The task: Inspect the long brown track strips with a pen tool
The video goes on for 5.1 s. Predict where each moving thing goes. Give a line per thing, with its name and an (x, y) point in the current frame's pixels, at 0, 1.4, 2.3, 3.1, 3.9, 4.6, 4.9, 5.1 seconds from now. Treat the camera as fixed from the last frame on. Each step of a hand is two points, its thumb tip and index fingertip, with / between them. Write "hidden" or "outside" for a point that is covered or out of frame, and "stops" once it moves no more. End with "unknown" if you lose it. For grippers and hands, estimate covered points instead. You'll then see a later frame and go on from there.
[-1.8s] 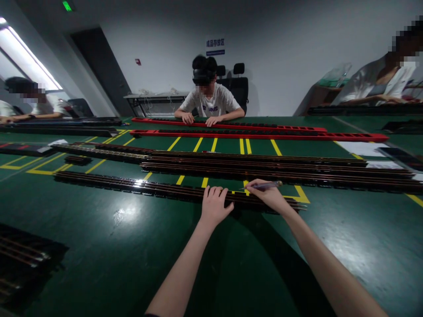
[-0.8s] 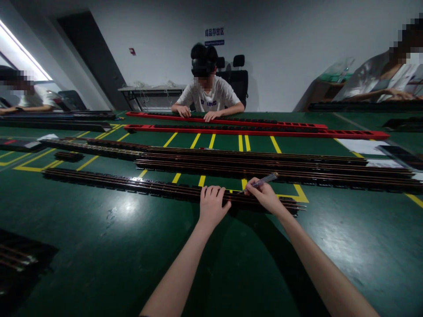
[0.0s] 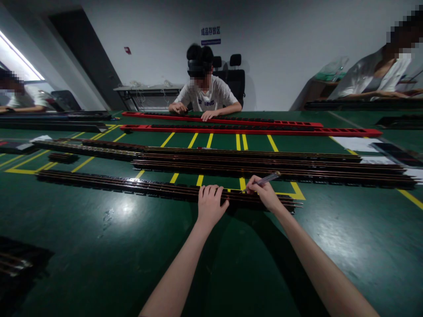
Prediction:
long brown track strip: (168, 190) (159, 189) (158, 189) (156, 188) (150, 187) stops
left hand: (226, 197)/(224, 190) (217, 197)/(224, 188) (230, 199)/(228, 190) (227, 198)/(227, 188) (221, 196)/(226, 188) (217, 196)/(224, 187) stops

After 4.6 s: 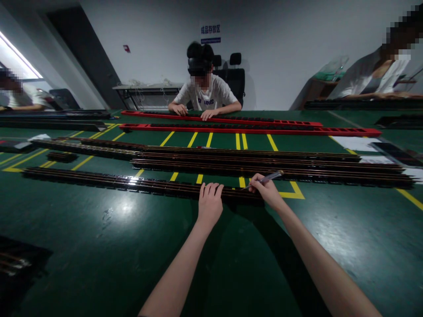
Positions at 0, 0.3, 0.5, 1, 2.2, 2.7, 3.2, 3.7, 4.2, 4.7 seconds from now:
clear-handled pen tool: (266, 179) (267, 178) (268, 178) (267, 178) (263, 180) (268, 178) (270, 178) (273, 178) (275, 178) (277, 178)
left hand: (216, 195)/(223, 187) (217, 195)/(223, 187) (217, 195)/(223, 187) (217, 195)/(223, 187) (221, 197)/(225, 187) (224, 197)/(226, 187) stops
right hand: (250, 181)/(252, 185) (252, 181)/(253, 185) (252, 181)/(253, 184) (251, 181)/(253, 185) (245, 182)/(248, 186) (251, 180)/(253, 185) (255, 181)/(256, 185) (260, 181)/(261, 185) (262, 179)/(263, 186) (264, 179)/(266, 185)

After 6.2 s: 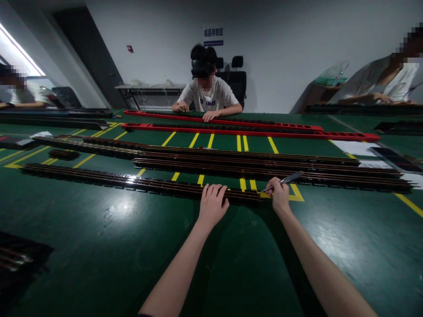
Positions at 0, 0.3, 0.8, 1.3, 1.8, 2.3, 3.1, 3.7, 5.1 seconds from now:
clear-handled pen tool: (283, 181) (284, 182) (277, 188) (266, 212) (254, 218) (214, 220) (146, 237) (119, 250) (173, 226)
long brown track strip: (144, 184) (142, 184) (136, 187) (127, 195) (94, 211) outside outside outside (61, 229)
left hand: (226, 197)/(227, 188) (226, 197)/(227, 188) (226, 197)/(224, 186) (228, 201)/(223, 191) (216, 205)/(211, 196) (180, 209)/(177, 202) (107, 227)/(116, 214) (79, 234)/(91, 221) (102, 213)/(115, 197)
right hand: (269, 181)/(271, 187) (271, 181)/(273, 188) (266, 180)/(263, 183) (248, 202)/(257, 201) (236, 206)/(244, 207) (198, 213)/(204, 211) (135, 235)/(135, 229) (107, 244)/(108, 237) (166, 214)/(166, 213)

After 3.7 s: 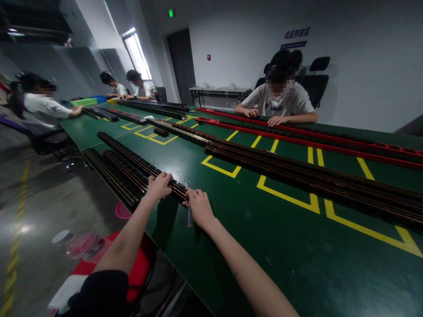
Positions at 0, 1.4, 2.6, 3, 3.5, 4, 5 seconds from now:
clear-handled pen tool: (189, 210) (231, 210) (327, 212) (328, 211) (336, 215) (344, 215) (306, 211)
long brown track strip: (140, 165) (214, 173) stops
long brown track strip: (334, 195) (334, 195) (330, 196) (330, 197) (332, 204) (335, 211) (355, 222)
left hand: (168, 187)/(173, 181) (182, 179)/(189, 170) (279, 182)/(279, 170) (279, 181)/(278, 172) (280, 185)/(276, 179) (280, 189)/(276, 185) (275, 184)/(275, 184)
right hand: (183, 201)/(184, 197) (228, 198)/(227, 197) (328, 204)/(326, 202) (331, 203)/(330, 202) (339, 205)/(339, 209) (351, 205)/(347, 210) (303, 202)/(310, 202)

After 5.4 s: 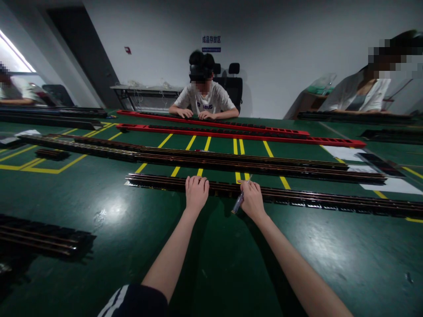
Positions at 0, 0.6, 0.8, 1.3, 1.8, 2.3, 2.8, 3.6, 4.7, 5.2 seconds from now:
clear-handled pen tool: (239, 201) (235, 198) (238, 199) (238, 199) (235, 199) (236, 200) (234, 199) (237, 200) (236, 195) (178, 183)
long brown track strip: (272, 195) (275, 195) (280, 196) (277, 196) (275, 196) (278, 197) (279, 197) (279, 199) (238, 194) (229, 193)
left hand: (206, 181)/(207, 180) (207, 181)/(210, 181) (208, 182)/(211, 181) (209, 181)/(211, 181) (206, 181)/(210, 181) (206, 181)/(210, 181) (207, 181)/(210, 182) (186, 180)/(191, 176) (156, 177)/(157, 187) (155, 177)/(157, 187)
right hand: (243, 194)/(237, 186) (238, 192)/(237, 188) (244, 193)/(238, 187) (241, 193)/(237, 188) (239, 192)/(235, 185) (235, 192)/(235, 188) (236, 191)/(234, 184) (237, 192)/(234, 185) (222, 182)/(218, 184) (164, 181)/(165, 182)

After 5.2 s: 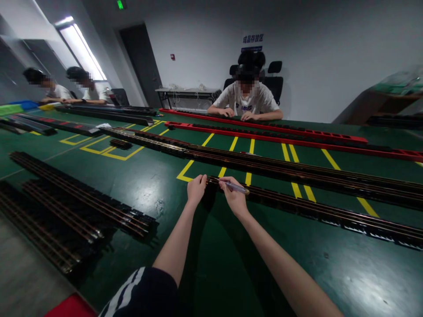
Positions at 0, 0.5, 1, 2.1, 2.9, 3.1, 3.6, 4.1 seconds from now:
clear-handled pen tool: (233, 186) (232, 185) (232, 184) (234, 185) (237, 186) (239, 187) (246, 190) (249, 190)
right hand: (220, 181)/(219, 182) (217, 181)/(219, 184) (219, 181)/(220, 184) (222, 181)/(223, 184) (225, 181)/(225, 185) (227, 182)/(227, 187) (231, 185)/(230, 188) (235, 184)/(234, 189)

